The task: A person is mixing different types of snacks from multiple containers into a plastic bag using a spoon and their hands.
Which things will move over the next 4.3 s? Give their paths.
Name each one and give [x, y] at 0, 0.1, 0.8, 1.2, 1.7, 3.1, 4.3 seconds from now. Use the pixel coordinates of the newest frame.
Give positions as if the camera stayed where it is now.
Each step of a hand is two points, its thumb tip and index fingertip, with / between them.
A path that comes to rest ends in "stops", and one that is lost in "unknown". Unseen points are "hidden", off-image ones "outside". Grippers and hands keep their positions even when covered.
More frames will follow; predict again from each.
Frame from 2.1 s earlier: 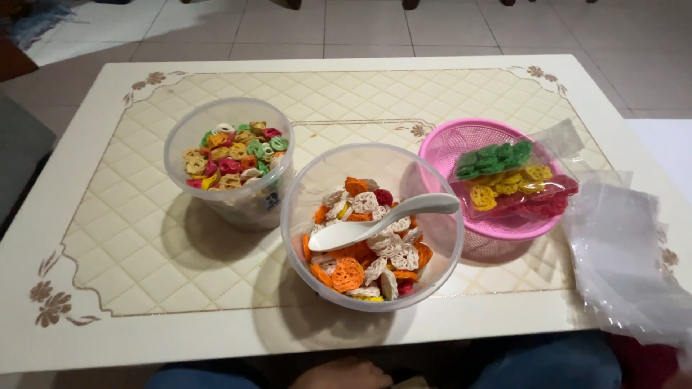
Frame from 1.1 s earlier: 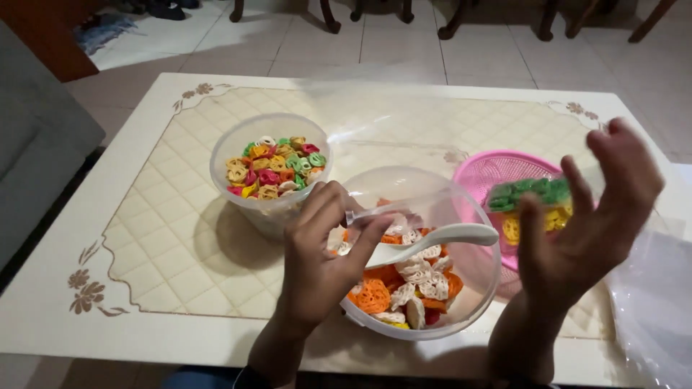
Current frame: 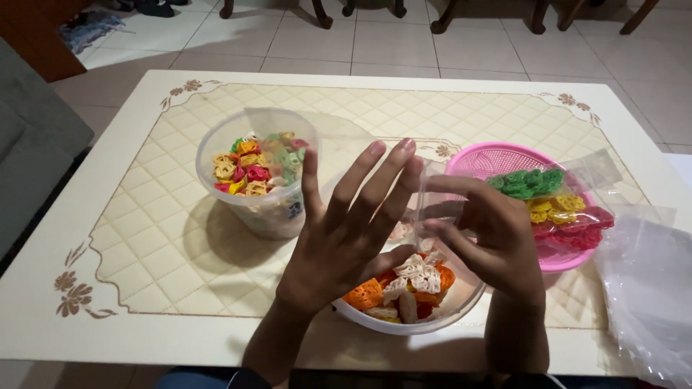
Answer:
clear plastic bag: [335, 173] [337, 168] [351, 178] [374, 175] [436, 142] [374, 172] [376, 194]
left hand: [431, 238]/[419, 168] [429, 233]/[414, 164] [421, 243]/[399, 160] [446, 264]/[439, 193] [334, 154]/[296, 109] [378, 223]/[330, 109] [383, 255]/[359, 139]
right hand: [428, 221]/[428, 189] [423, 225]/[432, 179] [430, 252]/[440, 213] [423, 242]/[423, 217] [494, 218]/[528, 145] [437, 210]/[444, 151] [463, 155]/[442, 151]

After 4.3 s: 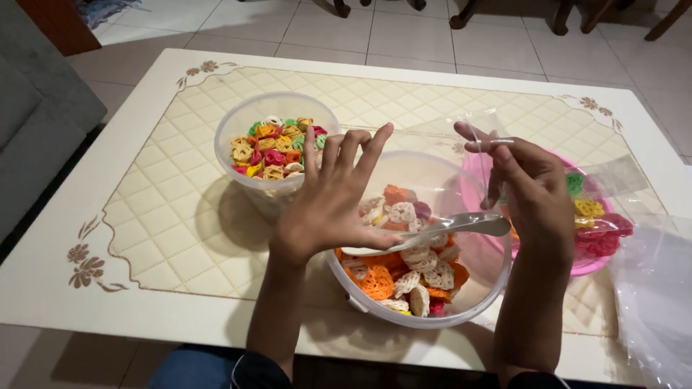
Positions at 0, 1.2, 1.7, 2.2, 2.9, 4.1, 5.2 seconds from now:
clear plastic bag: [400, 184] [300, 210] [304, 207] [305, 210] [308, 213] [307, 212] [314, 189]
white plastic spoon: [422, 234] [422, 238] [452, 174] [430, 216] [445, 210] [417, 261] [463, 193]
left hand: [400, 247]/[386, 127] [402, 218]/[380, 130] [398, 221]/[373, 133] [400, 229]/[371, 134] [400, 233]/[376, 138] [396, 229]/[379, 143] [397, 199]/[347, 107]
right hand: [496, 149]/[474, 143] [443, 236]/[427, 202] [481, 212]/[477, 184] [452, 234]/[441, 216] [471, 226]/[464, 215] [452, 263]/[452, 255] [502, 218]/[505, 204]

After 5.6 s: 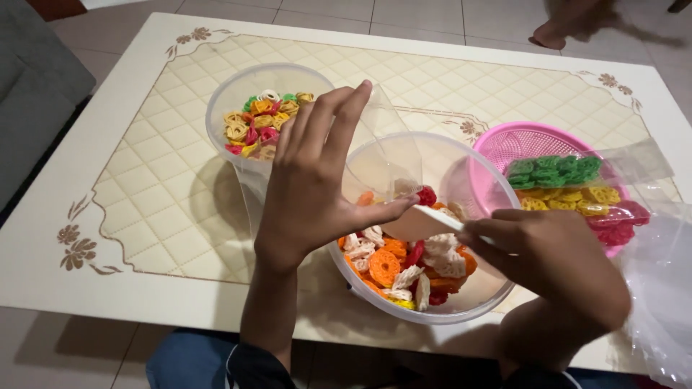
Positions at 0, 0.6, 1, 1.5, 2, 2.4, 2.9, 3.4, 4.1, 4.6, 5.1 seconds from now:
clear plastic bag: [319, 178] [317, 196] [321, 198] [323, 200] [319, 198] [299, 188] [300, 176] [315, 179] [320, 181] [324, 189] [321, 190]
white plastic spoon: [438, 221] [443, 224] [436, 234] [433, 227] [430, 220] [452, 187] [477, 165] [502, 149] [446, 185] [437, 195] [477, 202]
orange lattice cracker: hidden hidden hidden hidden hidden hidden [422, 158] [377, 166] [319, 190] [278, 207] [276, 206]
left hand: [416, 197]/[367, 89] [416, 220]/[388, 115] [419, 223]/[396, 123] [419, 229]/[399, 123] [417, 228]/[397, 122] [405, 207]/[367, 99] [403, 193]/[353, 94] [418, 192]/[367, 93] [423, 199]/[375, 93] [426, 208]/[386, 102] [425, 215]/[386, 104]
right hand: [472, 242]/[473, 241] [469, 245]/[478, 248] [471, 247]/[469, 244] [457, 262]/[459, 259] [471, 230]/[472, 226] [506, 198]/[500, 190] [536, 183]/[535, 175] [539, 187]/[553, 173] [467, 211]/[468, 203] [458, 207]/[444, 191] [514, 218]/[496, 206]

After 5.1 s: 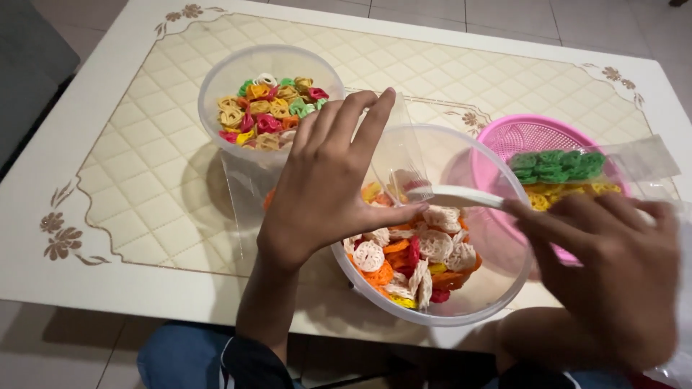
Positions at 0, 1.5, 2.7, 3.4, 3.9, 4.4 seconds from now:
white plastic spoon: [481, 199] [466, 214] [496, 159] [443, 194] [439, 191] [441, 198]
orange lattice cracker: [270, 200] [282, 207] [271, 210] stops
left hand: [427, 212]/[391, 93] [435, 219]/[408, 110] [426, 201]/[390, 102] [428, 216]/[396, 105] [429, 217]/[400, 107] [433, 225]/[403, 108]
right hand: [518, 217]/[500, 203] [502, 229]/[490, 230] [557, 183]/[558, 168] [471, 202]/[460, 188] [470, 202]/[454, 185] [465, 207]/[450, 191]

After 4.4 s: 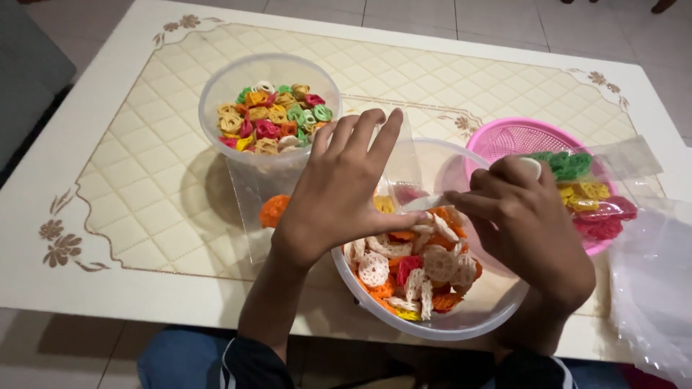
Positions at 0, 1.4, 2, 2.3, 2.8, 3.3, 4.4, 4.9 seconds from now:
clear plastic bag: [322, 192] [324, 195] [323, 197] [326, 197] [325, 200] [301, 195] [317, 203] [325, 200]
white plastic spoon: [438, 201] [481, 227] [443, 217] [441, 213] [437, 216] [440, 222] [439, 199] [445, 210]
orange lattice cracker: [276, 211] [278, 214] [276, 215] [277, 217] [277, 216] [255, 218] [269, 222] [276, 220]
left hand: [431, 227]/[400, 114] [430, 222]/[402, 117] [427, 228]/[400, 118] [426, 227]/[401, 118] [422, 224]/[401, 118] [410, 208]/[379, 114] [420, 228]/[396, 125] [422, 229]/[402, 125]
right hand: [461, 209]/[446, 194] [521, 237]/[500, 228] [478, 221]/[462, 217] [462, 215]/[451, 212] [472, 205]/[470, 201] [493, 209]/[483, 205] [462, 202]/[466, 205] [477, 203]/[482, 209]

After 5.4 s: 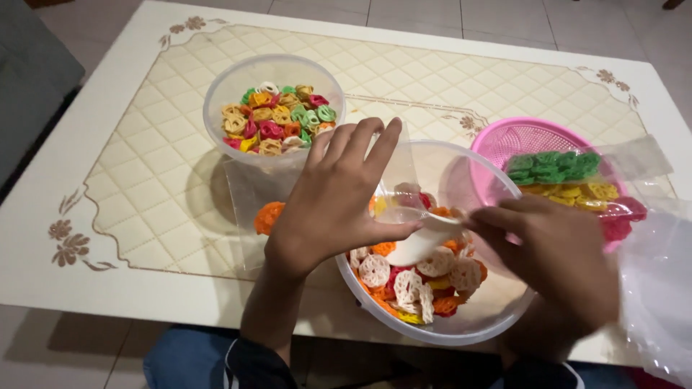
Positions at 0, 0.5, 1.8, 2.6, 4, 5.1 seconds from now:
clear plastic bag: [319, 200] [308, 204] [316, 206] [314, 210] [303, 194] [309, 201]
white plastic spoon: [435, 232] [433, 208] [441, 198] [438, 186] [466, 171] [457, 184]
orange lattice cracker: [270, 218] [259, 224] [266, 225] [263, 225] [247, 224] [251, 231]
left hand: [421, 227]/[397, 122] [411, 232]/[388, 125] [416, 239]/[396, 134] [415, 243]/[399, 140] [407, 193]/[359, 101] [412, 214]/[369, 106]
right hand: [472, 218]/[470, 217] [480, 202]/[479, 198] [483, 205]/[456, 192] [432, 184]/[443, 189] [525, 185]/[512, 175] [456, 193]/[425, 188]

